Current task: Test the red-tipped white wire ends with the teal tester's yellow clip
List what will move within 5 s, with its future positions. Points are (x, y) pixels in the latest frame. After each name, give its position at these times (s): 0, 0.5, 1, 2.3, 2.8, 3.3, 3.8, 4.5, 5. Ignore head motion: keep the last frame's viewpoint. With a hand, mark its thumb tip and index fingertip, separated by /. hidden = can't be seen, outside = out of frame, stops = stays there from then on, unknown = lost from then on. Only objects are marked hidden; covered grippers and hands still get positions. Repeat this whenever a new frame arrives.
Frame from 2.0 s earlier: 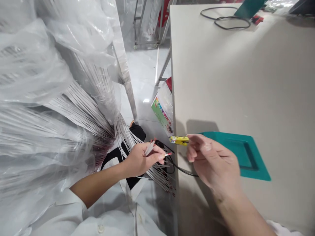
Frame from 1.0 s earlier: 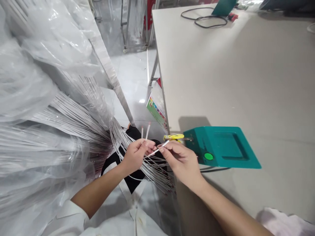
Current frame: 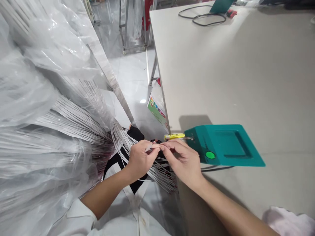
red-tipped white wires: (156, 147) (159, 148) (160, 155) (156, 145) (158, 147) (159, 151) (155, 149) (155, 140) (164, 141)
left hand: (158, 147)/(161, 149) (159, 147)/(160, 152) (162, 156)/(161, 159) (159, 146)/(159, 147) (158, 147)/(158, 148) (161, 153)/(162, 155) (157, 149)/(157, 150) (157, 144)/(158, 133) (166, 143)/(166, 132)
right hand: (163, 147)/(161, 148) (165, 147)/(163, 149) (165, 154)/(162, 157) (170, 148)/(165, 146) (168, 147)/(166, 152) (166, 151)/(161, 150) (162, 152)/(160, 147) (184, 140)/(177, 133) (188, 136)/(184, 142)

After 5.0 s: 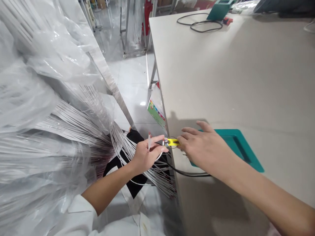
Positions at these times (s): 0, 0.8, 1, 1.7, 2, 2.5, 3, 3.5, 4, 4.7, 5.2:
red-tipped white wires: (162, 145) (161, 145) (156, 144) (142, 154) (139, 155) (155, 156) (152, 156) (154, 147) (152, 152) (156, 155) (157, 157)
left hand: (165, 147)/(164, 136) (163, 148)/(163, 137) (159, 148)/(157, 138) (154, 158)/(157, 161) (153, 161)/(155, 162) (160, 165)/(162, 167) (147, 145)/(150, 148) (154, 149)/(156, 148) (156, 153)/(157, 155) (158, 156)/(159, 159) (158, 157)/(159, 160)
right hand: (186, 140)/(183, 147) (172, 147)/(173, 128) (172, 149)/(173, 132) (160, 158)/(156, 154) (177, 149)/(170, 141) (153, 161)/(150, 163) (157, 155)/(155, 157) (160, 154)/(156, 152) (160, 152)/(159, 154) (165, 152)/(161, 147) (160, 156)/(158, 158)

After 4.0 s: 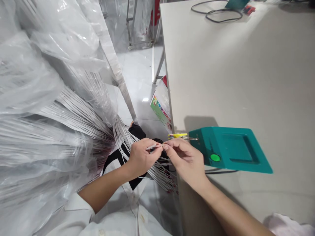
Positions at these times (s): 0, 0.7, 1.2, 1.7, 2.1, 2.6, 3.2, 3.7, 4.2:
red-tipped white wires: (157, 146) (162, 149) (163, 150) (162, 148) (161, 149) (159, 143) (162, 148) (160, 150) (163, 140)
left hand: (161, 147)/(162, 149) (163, 150)/(163, 153) (164, 151)/(164, 154) (165, 148)/(166, 152) (163, 151)/(164, 153) (161, 145)/(161, 148) (161, 151)/(166, 149) (160, 151)/(162, 151) (167, 143)/(167, 132)
right hand: (166, 146)/(165, 148) (171, 146)/(168, 141) (166, 150)/(164, 152) (167, 147)/(164, 146) (165, 149)/(164, 147) (170, 148)/(166, 144) (168, 149)/(164, 151) (167, 150)/(165, 157) (190, 139)/(185, 134)

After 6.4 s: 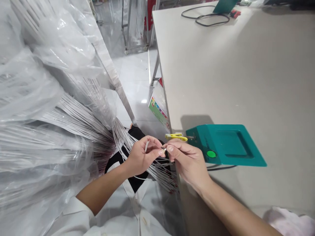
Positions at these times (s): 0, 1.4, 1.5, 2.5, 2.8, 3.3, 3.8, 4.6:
red-tipped white wires: (162, 149) (160, 143) (161, 144) (164, 148) (163, 150) (162, 153) (160, 157) (161, 150)
left hand: (166, 151)/(160, 148) (162, 144)/(162, 144) (161, 144)/(160, 144) (169, 149)/(163, 150) (167, 151)/(163, 151) (166, 150)/(164, 152) stops

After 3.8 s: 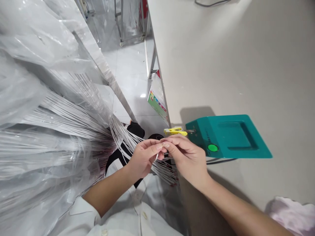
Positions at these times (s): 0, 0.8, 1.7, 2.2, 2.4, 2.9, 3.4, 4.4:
red-tipped white wires: (157, 155) (159, 147) (159, 145) (157, 148) (160, 147) (155, 138) (161, 136) (162, 134)
left hand: (164, 145)/(164, 147) (162, 145)/(159, 146) (155, 145)/(161, 146) (160, 146)/(160, 145) (160, 148)/(161, 149) (158, 139)/(159, 128) (166, 135)/(165, 125) (165, 136)/(165, 127)
right hand: (165, 143)/(162, 142) (166, 146)/(161, 146) (163, 144)/(163, 152) (164, 145)/(160, 142) (165, 147)/(159, 146) (183, 134)/(175, 127) (182, 131)/(185, 131) (178, 134)/(176, 119)

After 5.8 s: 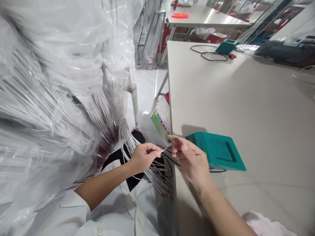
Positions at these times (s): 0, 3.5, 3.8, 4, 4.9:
bundle of white wires: (127, 140) (106, 124) (119, 117) (128, 119) (112, 129)
right hand: (180, 144)/(172, 139) (113, 123)/(112, 120) (124, 103)/(122, 107) (138, 101)/(135, 104) (112, 139)/(114, 137)

